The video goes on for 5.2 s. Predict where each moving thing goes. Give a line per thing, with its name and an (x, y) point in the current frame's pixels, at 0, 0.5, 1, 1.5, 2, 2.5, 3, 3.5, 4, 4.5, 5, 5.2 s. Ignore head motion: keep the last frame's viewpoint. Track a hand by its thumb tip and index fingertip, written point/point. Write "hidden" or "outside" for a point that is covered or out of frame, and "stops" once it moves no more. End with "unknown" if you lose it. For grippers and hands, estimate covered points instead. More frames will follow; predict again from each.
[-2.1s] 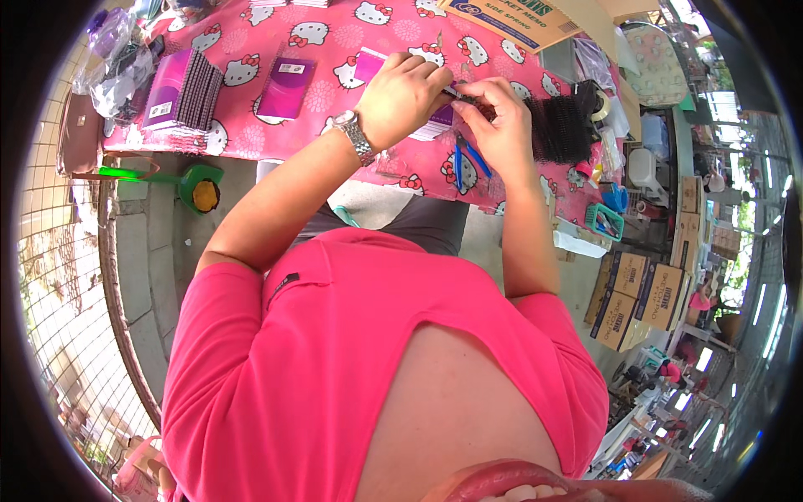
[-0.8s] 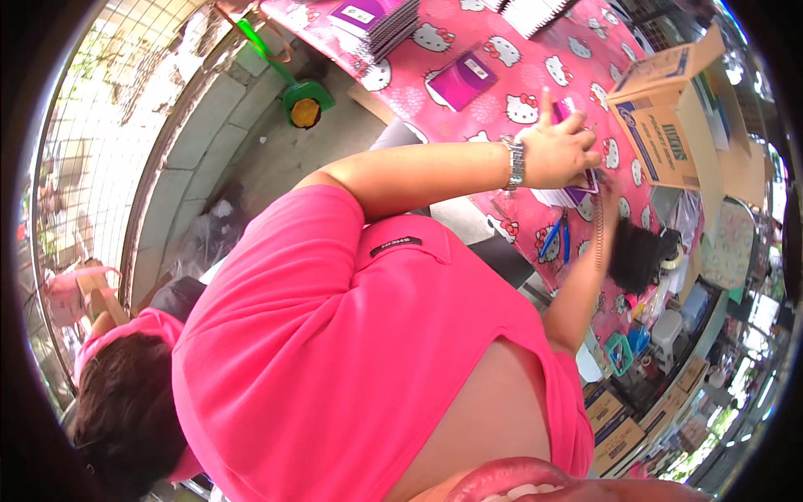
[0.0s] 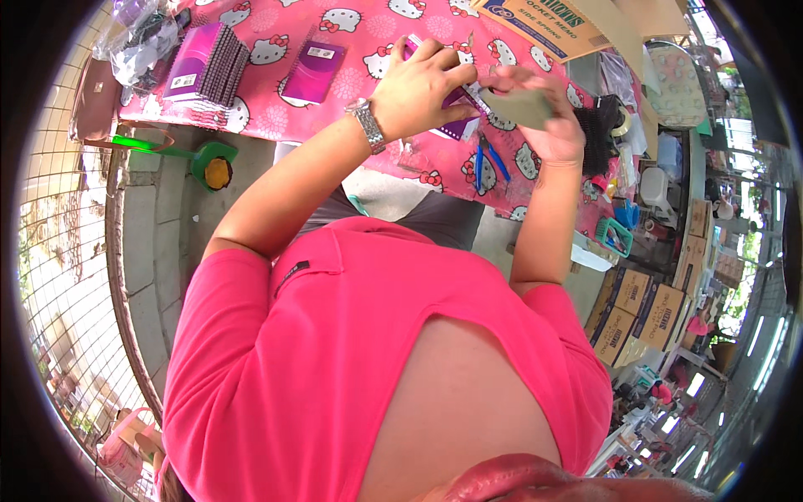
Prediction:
blue-handled pliers: (486, 158) (486, 158) (486, 158) (491, 162) (443, 99) (486, 124) (494, 164) stops
dark green rubber pad: (517, 107) (484, 71) (493, 52) (504, 108) stops
purple pocket notebook: (442, 83) (443, 85) (445, 82) (460, 72) (464, 72) (431, 28) (307, 74) stops
purple pocket notebook: hidden hidden (432, 102) (432, 102) (432, 102) (432, 102) (432, 102) (431, 91) (446, 85) (444, 68) stops
black spiral coil: (483, 105) (466, 81) (455, 67) (474, 60) (478, 61) (439, 21) (372, 52) (326, 82) stops
black spiral coil: hidden hidden hidden hidden hidden hidden hidden hidden (546, 122) (533, 117) (510, 110) (510, 111)
left hand: (469, 108)/(467, 76) (450, 85)/(443, 53) (437, 64)/(429, 42) (433, 60)/(426, 50) (422, 69)/(426, 56) (387, 24)/(397, 9) (425, 76)/(435, 54) (432, 122)/(451, 109) (437, 97)/(455, 91) (456, 79)/(470, 64) (467, 91)/(473, 77) (467, 85)/(475, 76)
right hand: (521, 117)/(498, 74) (509, 92)/(481, 51) (489, 60)/(487, 46) (478, 164)/(502, 150) (434, 122)/(461, 81) (476, 127)/(488, 105) (536, 126)/(548, 124) (556, 119)/(562, 112) (553, 107)/(546, 98) (509, 126)/(521, 97) (496, 100)/(497, 85) (493, 103)/(500, 82)

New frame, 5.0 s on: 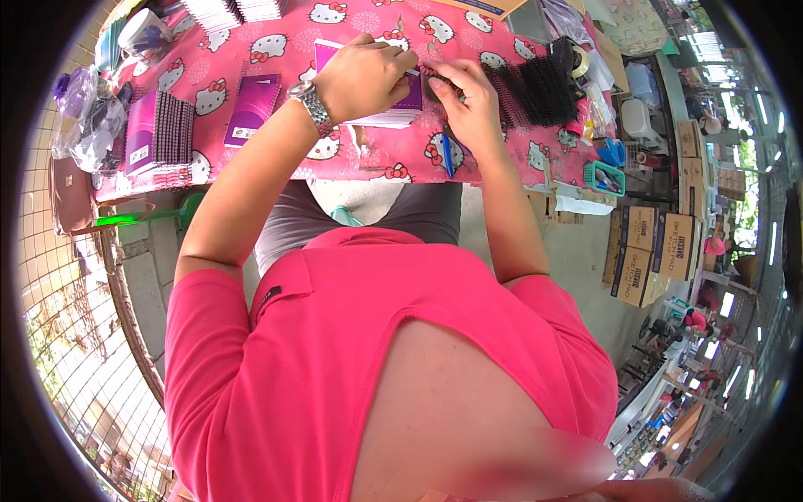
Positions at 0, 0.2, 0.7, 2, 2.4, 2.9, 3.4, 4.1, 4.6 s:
blue-handled pliers: (448, 148) (448, 148) (448, 148) (448, 148) (448, 148) (448, 148) (455, 139) (374, 88) (370, 116)
dark green rubber pad: (435, 85) (435, 85) hidden (459, 73) (456, 64) (413, 51) (436, 85) stops
purple pocket notebook: (368, 69) (367, 69) (368, 72) (381, 80) (383, 83) (380, 79) (387, 65) (393, 60) (380, 58)
black spiral coil: (452, 87) (451, 87) (437, 87) (420, 86) (415, 81) (396, 67) (405, 47) (404, 44) (392, 49)
left hand: (403, 81)/(405, 66) (401, 76)/(406, 64) (401, 80)/(409, 65) (403, 92)/(393, 60) (402, 90)/(390, 58) (378, 68)/(366, 46) (360, 58)/(351, 57) (356, 71)/(353, 59) (339, 76)/(338, 61)
right hand: (434, 82)/(432, 66) (432, 85)/(432, 62) (417, 92)/(427, 74) (457, 80)/(425, 58) (446, 77)/(417, 51) (424, 53)/(398, 37) (448, 141)/(464, 145) (374, 115)/(391, 74) (386, 114)/(374, 99)

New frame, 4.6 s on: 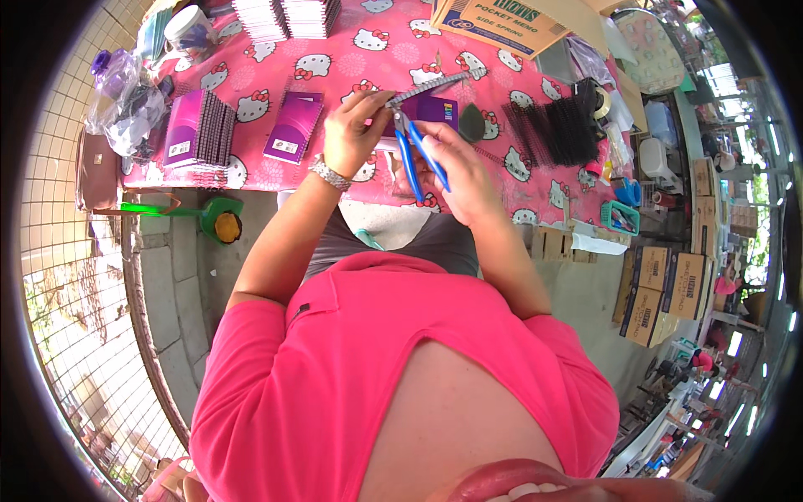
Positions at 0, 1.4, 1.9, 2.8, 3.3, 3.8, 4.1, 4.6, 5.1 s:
blue-handled pliers: (412, 146) (475, 180) stops
dark green rubber pad: (472, 122) (472, 122) (472, 122) (475, 123) (476, 123) (494, 118) (475, 111) (480, 99) (480, 107)
purple pocket notebook: (424, 92) (290, 121) stops
purple pocket notebook: (433, 114) (425, 94) (425, 97) (422, 100) (426, 99) (427, 109) (426, 114) (430, 112) (438, 111)
black spiral coil: hidden (489, 125) (484, 124) (486, 135) (504, 153) (461, 123) (457, 123) (448, 107) (455, 99)
left hand: (383, 104)/(383, 90) (443, 105)/(445, 93) (446, 112)/(447, 99) (449, 125)/(460, 108) (449, 123)/(452, 103) (440, 126)/(436, 100) (439, 126)/(438, 98) (425, 107)/(419, 82) (424, 92)/(420, 76)
right hand: (427, 146)/(415, 130) (475, 116)/(475, 101) (469, 117)/(466, 108) (470, 137)/(470, 106) (480, 137)/(474, 119) (519, 132)/(482, 99) (492, 129)/(464, 101) (497, 113)/(466, 80) (471, 118)/(485, 104)

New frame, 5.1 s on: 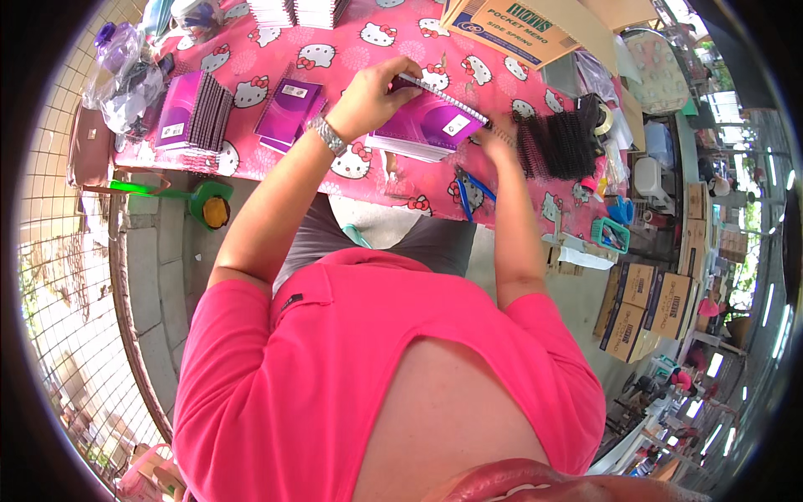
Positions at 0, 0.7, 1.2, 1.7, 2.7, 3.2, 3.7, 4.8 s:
blue-handled pliers: (467, 187) (435, 172) (422, 142) (409, 131) (480, 182) stops
purple pocket notebook: (437, 114) (436, 122) (438, 112) (436, 108) (287, 113) stops
purple pocket notebook: (408, 133) (408, 133) (408, 133) (411, 128) (416, 120) (417, 104) stops
black spiral coil: (454, 103) (439, 104) (444, 97) (438, 95) hidden hidden hidden hidden
black spiral coil: hidden hidden hidden hidden (519, 134) (488, 136) (479, 141) (481, 152)
left hand: (423, 94)/(421, 77) (416, 105)/(404, 95) (412, 99)/(403, 87) (393, 106)/(399, 92) (410, 146)/(421, 131) (425, 111)/(432, 102) (441, 124)/(432, 108) (446, 141)/(451, 123)
right hand: (468, 122)/(483, 109) (428, 192)/(448, 157) (416, 164)/(435, 125) (404, 147)/(418, 115) (518, 141)/(521, 133) (472, 130)/(471, 116) (457, 138)/(463, 126) (452, 120)/(473, 108)

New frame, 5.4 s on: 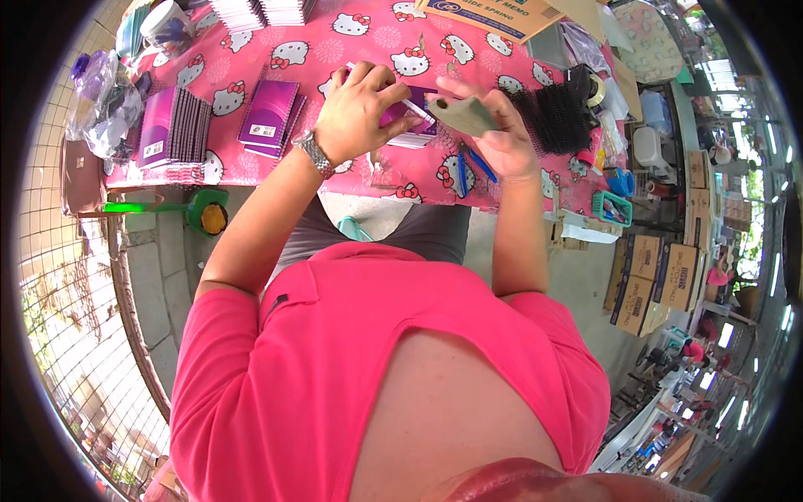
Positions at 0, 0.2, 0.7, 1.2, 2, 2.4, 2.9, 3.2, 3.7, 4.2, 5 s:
blue-handled pliers: (467, 162) (467, 162) (467, 162) (467, 162) (451, 176) (363, 113) (429, 144) (449, 173) stops
dark green rubber pad: (463, 115) (458, 109) (441, 101) (429, 75) (450, 106) stops
purple pocket notebook: (389, 107) (392, 107) (392, 107) (392, 105) (408, 97) (416, 92) (358, 62) (262, 112) stops
purple pocket notebook: hidden hidden hidden (373, 126) (373, 126) (373, 126) (373, 126) (373, 126) (373, 126) (371, 96) (379, 85)
black spiral coil: (433, 122) (424, 116) (423, 115) (404, 94) (419, 81) (420, 77) (363, 46) hidden hidden hidden hidden
black spiral coil: hidden hidden hidden hidden hidden hidden hidden hidden hidden (473, 118) (450, 104)
left hand: (409, 121)/(402, 95) (411, 124)/(403, 96) (410, 121)/(405, 89) (386, 96)/(378, 74) (378, 86)/(374, 72) (371, 89)/(372, 78) (318, 69)/(313, 60) (242, 120)/(233, 117) (385, 129)/(392, 112) (385, 111)/(398, 91) (414, 95)/(409, 82)
right hand: (482, 136)/(463, 97) (464, 129)/(444, 87) (449, 118)/(423, 88) (455, 95)/(419, 62) (438, 183)/(457, 157) (376, 132)/(391, 90) (435, 138)/(445, 110) (466, 151)/(480, 135) (525, 118)/(531, 117) (457, 112)/(458, 99) (434, 106)/(441, 95)

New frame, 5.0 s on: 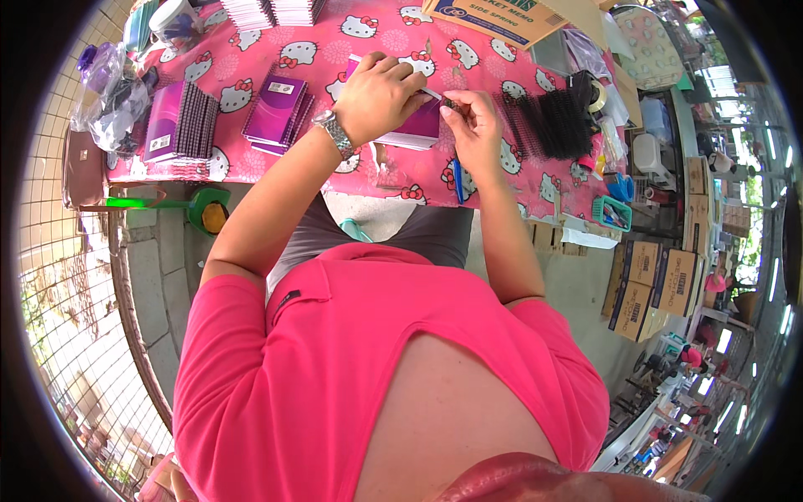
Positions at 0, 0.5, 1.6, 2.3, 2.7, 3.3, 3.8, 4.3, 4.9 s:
blue-handled pliers: (459, 176) (459, 176) (459, 176) (459, 176) (459, 176) (459, 176) (459, 176) (425, 139) (390, 117)
dark green rubber pad: (459, 108) (459, 108) (459, 113) (466, 103) (437, 89) (419, 78) (447, 106) stops
purple pocket notebook: (394, 84) (389, 86) (405, 104) (401, 103) (396, 105) (391, 106) (395, 84) (396, 88) (404, 87)
black spiral coil: (457, 107) (448, 111) (438, 116) (437, 115) (423, 102) (420, 97) (416, 67) stops
left hand: (422, 98)/(417, 84) (423, 104)/(427, 88) (422, 125)/(417, 95) (426, 127)/(420, 94) (409, 104)/(399, 74) (401, 98)/(397, 73) (387, 76)/(377, 69) (386, 78)/(377, 66) (374, 90)/(374, 76)
right hand: (441, 109)/(448, 98) (438, 115)/(452, 96) (491, 133)/(460, 90) (485, 122)/(457, 88) (482, 106)/(449, 74) (462, 82)/(439, 64) (463, 145)/(472, 135) (419, 159)/(438, 126) (387, 128)/(392, 100)

